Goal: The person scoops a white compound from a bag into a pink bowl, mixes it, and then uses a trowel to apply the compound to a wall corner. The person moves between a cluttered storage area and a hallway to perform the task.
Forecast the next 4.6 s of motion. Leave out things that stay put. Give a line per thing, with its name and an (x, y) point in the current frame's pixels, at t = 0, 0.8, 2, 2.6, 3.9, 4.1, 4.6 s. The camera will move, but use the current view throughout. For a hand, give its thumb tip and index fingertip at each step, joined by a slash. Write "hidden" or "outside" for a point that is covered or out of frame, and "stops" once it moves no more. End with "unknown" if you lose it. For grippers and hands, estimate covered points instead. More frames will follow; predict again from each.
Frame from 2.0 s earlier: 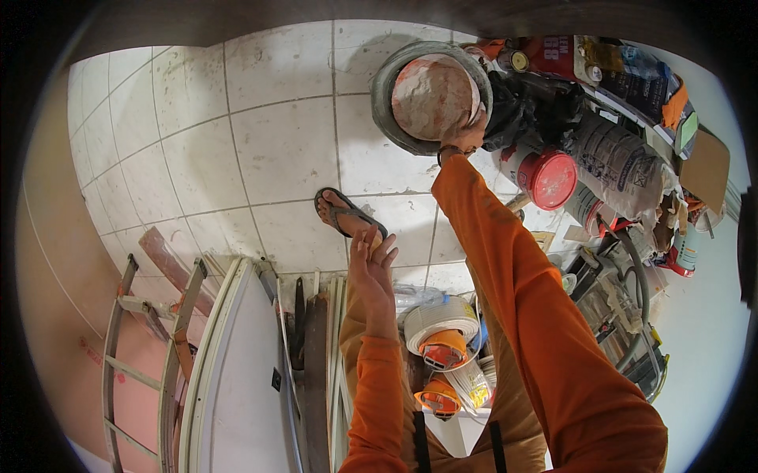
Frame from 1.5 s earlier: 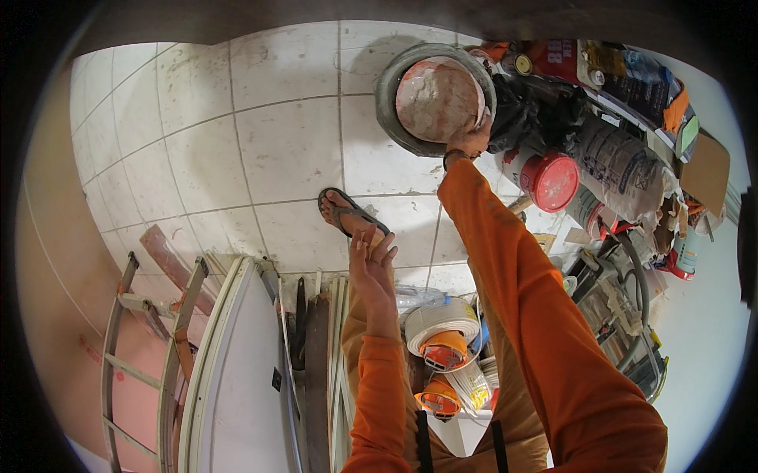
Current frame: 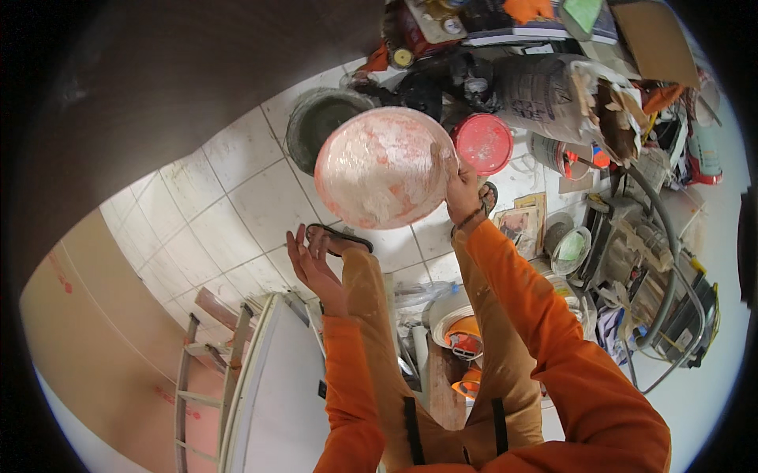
pink plastic bowl: (386, 167) (481, 289) (364, 287) (515, 281) (534, 268) (534, 271) (534, 277)
left hand: (300, 247)/(290, 231) (434, 235)/(414, 160) (278, 275)/(323, 216) (531, 263)/(502, 229) (552, 246)/(525, 225) unknown
right hand: (444, 152)/(434, 145) (550, 270)/(549, 235) (372, 371)/(372, 370) (470, 348)/(477, 348) (494, 310)/(503, 301) (491, 310)/(498, 304) (516, 288)/(521, 281)

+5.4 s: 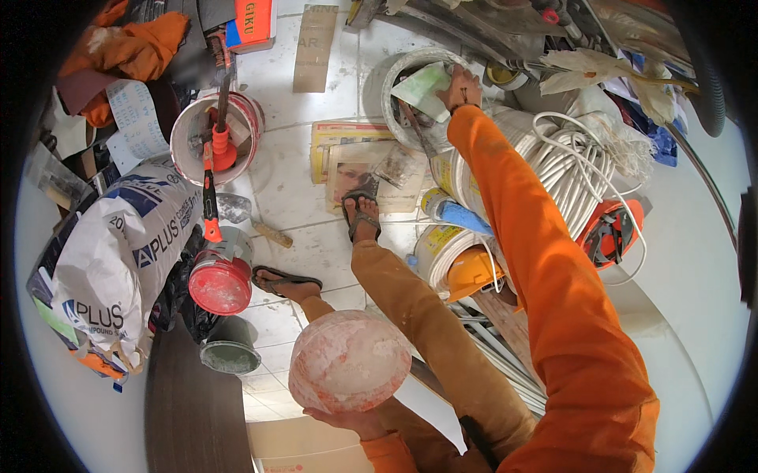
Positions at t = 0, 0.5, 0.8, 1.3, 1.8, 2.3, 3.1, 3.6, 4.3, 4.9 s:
pink plastic bowl: (351, 361) (335, 345) (332, 342) (338, 341) (348, 337) (330, 341) (332, 175) (349, 155) stops
green plastic scraper: (423, 90) (460, 159) (458, 165) (421, 124) (423, 114) stops
red plaster-crusted scraper: hidden (434, 84) (434, 84) (434, 84) (447, 81) (450, 95) (417, 238) (418, 219) (408, 234) (398, 240)
left hand: (305, 415)/(307, 377) (286, 407)/(286, 362) (285, 401)/(285, 355) (292, 398)/(291, 357) (301, 394)/(305, 352) (287, 400)/(289, 355) (293, 161)/(281, 147) (326, 119)/(308, 98) (426, 411)/(456, 389) (376, 224)/(378, 217)
right hand: (437, 92)/(452, 66) (461, 171)/(459, 161) (456, 165)/(459, 163) (422, 102)/(446, 80) (415, 92)/(446, 72) (446, 111)/(450, 104) (415, 246)/(420, 235) (400, 216)/(404, 206) (394, 225)/(400, 214) (383, 228)/(383, 218)

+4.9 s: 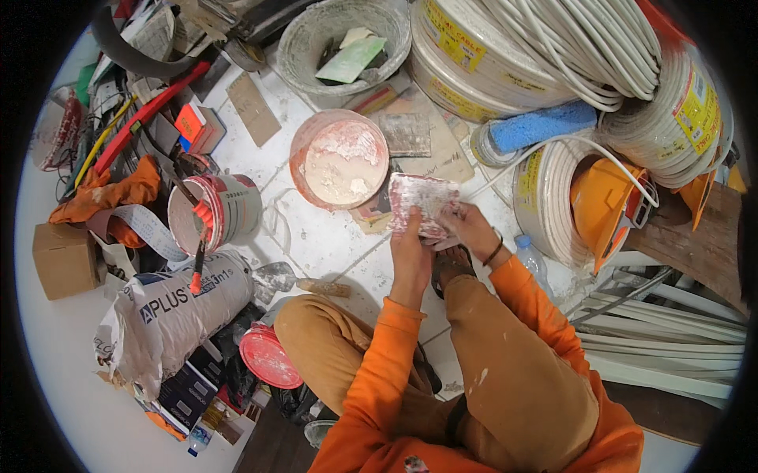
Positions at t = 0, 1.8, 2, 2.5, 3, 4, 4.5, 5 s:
red plaster-crusted scraper: (424, 206) (411, 206) (410, 204) (411, 203) (404, 198) (400, 211) (398, 212) (413, 204)
gray sandpaper piece: (405, 135) (438, 211) (442, 202) (449, 204) (430, 191) (415, 186) (415, 183) (433, 185)
left hand: (414, 212)/(423, 205) (409, 215)/(419, 207) (413, 214)/(419, 207) (416, 212)/(419, 207) (418, 216)/(420, 207) (412, 218)/(418, 209) (417, 216)/(417, 208) (435, 226)/(432, 217)
right hand: (439, 216)/(436, 205) (430, 224)/(426, 199) (434, 220)/(432, 195) (441, 217)/(440, 195) (415, 218)/(409, 195) (406, 211)/(399, 187) (403, 213)/(396, 189) (420, 219)/(409, 191)

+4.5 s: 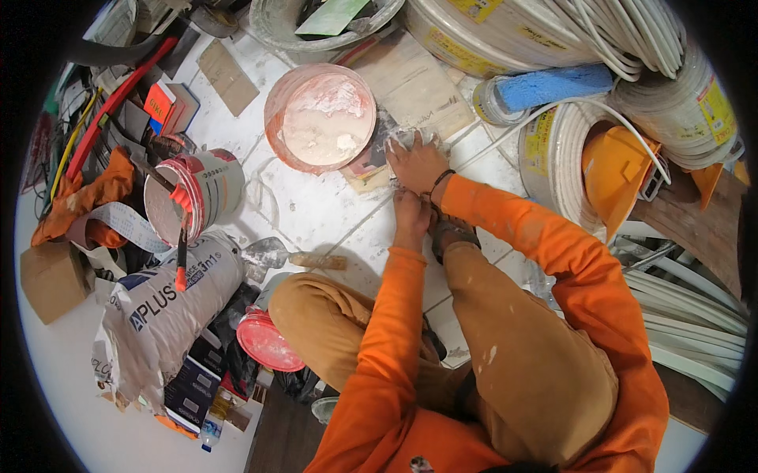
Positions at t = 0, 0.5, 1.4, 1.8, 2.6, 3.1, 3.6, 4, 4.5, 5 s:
red plaster-crusted scraper: (396, 173) (412, 164) (419, 163) (400, 146) (404, 173) (393, 168) (397, 161) (467, 147) (400, 159) (393, 159)
gray sandpaper piece: (413, 142) (434, 146) (451, 131) (450, 141) (449, 130) (431, 159) (471, 115) (519, 177) (499, 165) (440, 172)
left hand: (417, 177)/(416, 168) (437, 188)/(433, 178) (432, 175)/(426, 164) (402, 161)/(397, 147) (392, 188)/(388, 166) (399, 188)/(396, 173) (390, 181)/(393, 162) (443, 203)/(445, 151) (399, 170)/(394, 145) (404, 177)/(392, 156)
right hand: (401, 174)/(391, 149) (421, 182)/(408, 152) (444, 157)/(431, 123) (434, 172)/(424, 139) (435, 177)/(409, 150) (435, 181)/(407, 150) (475, 131)/(462, 105) (511, 155)/(498, 133) (486, 177)/(485, 150) (431, 198)/(427, 159)

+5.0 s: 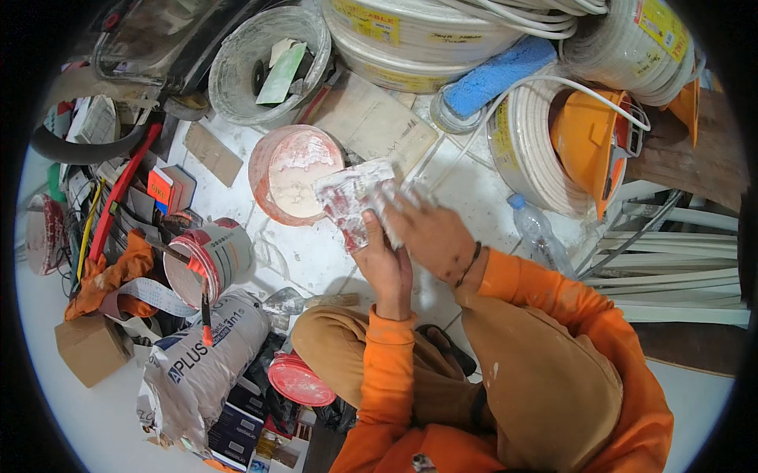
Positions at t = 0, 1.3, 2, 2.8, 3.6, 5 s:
red plaster-crusted scraper: (358, 201) (370, 203) (377, 203) (361, 203) (351, 198) (396, 210)
gray sandpaper piece: (403, 201) (427, 184) (424, 184) (403, 198) (388, 189) (420, 159)
left hand: (370, 216)/(358, 198) (361, 205)/(354, 190) (370, 206)/(366, 195) (363, 214)/(356, 199) (361, 215)/(365, 204) (395, 212)/(373, 178)
right hand: (401, 227)/(386, 193) (413, 222)/(398, 191) (422, 233)/(401, 203) (412, 219)/(399, 184) (379, 219)/(382, 177) (437, 205)/(401, 170)

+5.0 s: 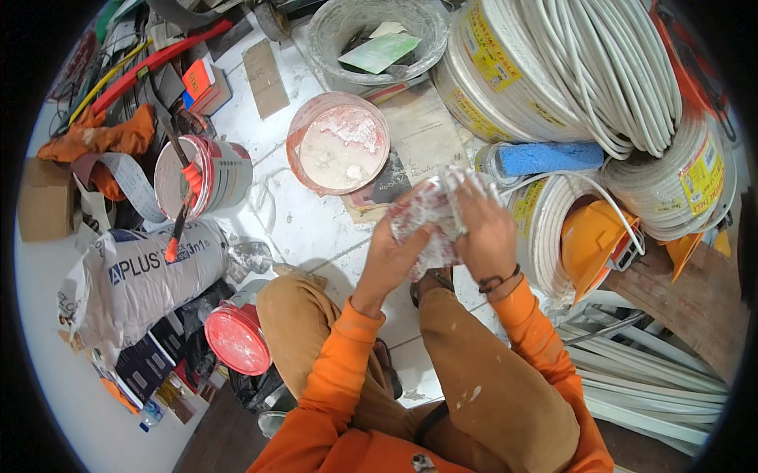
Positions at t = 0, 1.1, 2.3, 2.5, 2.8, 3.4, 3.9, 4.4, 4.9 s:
red plaster-crusted scraper: (425, 221) (401, 222) (400, 220) (406, 221) (411, 225) (396, 212) (411, 229) (409, 214) (458, 242)
gray sandpaper piece: (465, 189) (451, 203) (455, 217) (469, 180) (465, 171) (459, 220) (452, 194) (495, 207) (493, 203)
left hand: (425, 222)/(418, 184) (402, 225)/(402, 186) (392, 223)/(392, 186) (391, 222)/(394, 185) (391, 222)/(393, 190) (382, 214)/(383, 190) (407, 225)/(409, 198) (414, 228)/(425, 203) (438, 263)/(461, 249)
right hand: (458, 233)/(446, 190) (455, 232)/(434, 200) (465, 253)/(441, 202) (478, 223)/(456, 169) (486, 219)/(463, 176) (459, 253)/(439, 221) (442, 228)/(432, 196) (498, 239)/(492, 201) (504, 236)/(486, 211)

